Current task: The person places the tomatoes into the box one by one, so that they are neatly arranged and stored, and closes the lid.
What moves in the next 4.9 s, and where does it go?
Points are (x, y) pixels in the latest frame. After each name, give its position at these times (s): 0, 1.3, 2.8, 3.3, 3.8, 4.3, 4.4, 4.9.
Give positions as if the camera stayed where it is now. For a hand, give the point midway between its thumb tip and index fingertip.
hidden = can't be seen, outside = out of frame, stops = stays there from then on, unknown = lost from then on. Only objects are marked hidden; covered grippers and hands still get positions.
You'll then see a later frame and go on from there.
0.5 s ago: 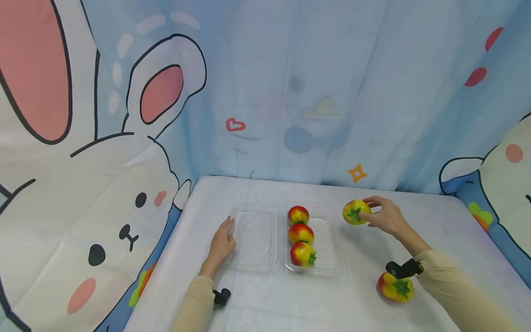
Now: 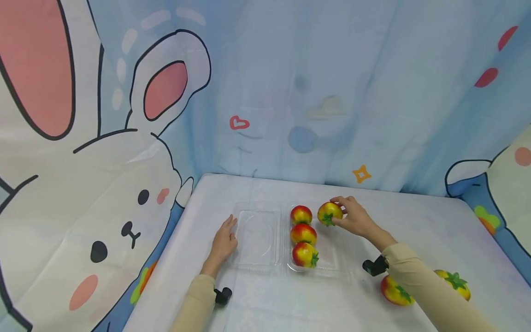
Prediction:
red and yellow tomato: (452, 286) (452, 286) (452, 286) (447, 286) (443, 286) (385, 242) (370, 235) (334, 230)
right hand: (344, 209) (342, 211) (444, 265) unknown

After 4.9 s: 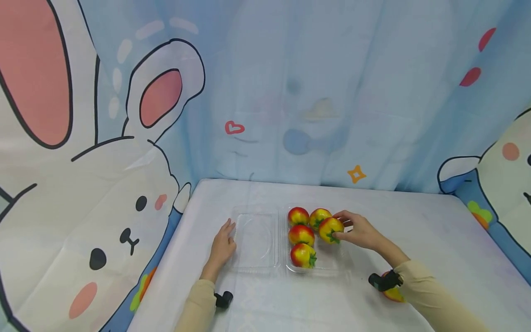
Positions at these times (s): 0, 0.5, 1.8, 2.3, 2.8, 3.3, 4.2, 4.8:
red and yellow tomato: (394, 290) (394, 290) (394, 290) (394, 290) (394, 290) (396, 288) (335, 246) (329, 254)
right hand: (345, 225) (340, 229) (361, 222) (398, 247) (398, 263) (404, 272) (349, 237) (341, 248)

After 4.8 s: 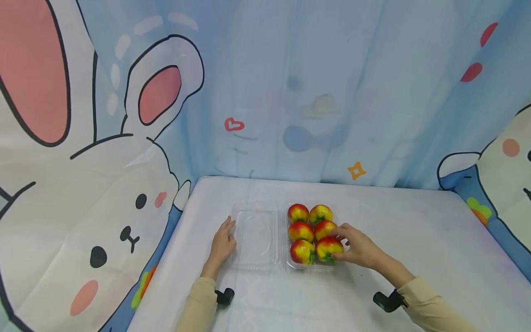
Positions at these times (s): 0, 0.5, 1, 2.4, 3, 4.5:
clear plastic box with hinged lid: (284, 239) (284, 239) (284, 238) (286, 234) (290, 231) (315, 228)
left hand: (249, 226) (249, 226) (250, 223) (247, 205) (258, 192) (284, 181)
right hand: (341, 245) (341, 246) (351, 235) (355, 232) stops

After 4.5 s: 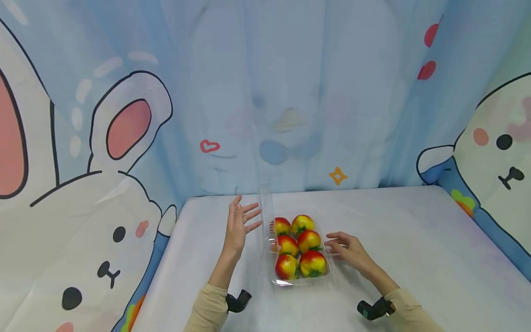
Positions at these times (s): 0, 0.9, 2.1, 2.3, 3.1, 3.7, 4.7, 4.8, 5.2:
left hand: (258, 197) (273, 209) (286, 216) (287, 218) (300, 223) (303, 224) (307, 228) stops
right hand: (340, 237) (342, 230) (349, 243) (351, 245) (354, 250) (348, 263) (345, 275) stops

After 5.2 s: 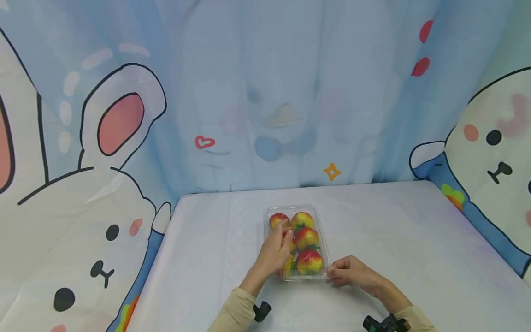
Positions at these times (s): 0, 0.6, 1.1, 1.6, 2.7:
right hand: (339, 271) (342, 267) (336, 216) (327, 206) (326, 208)

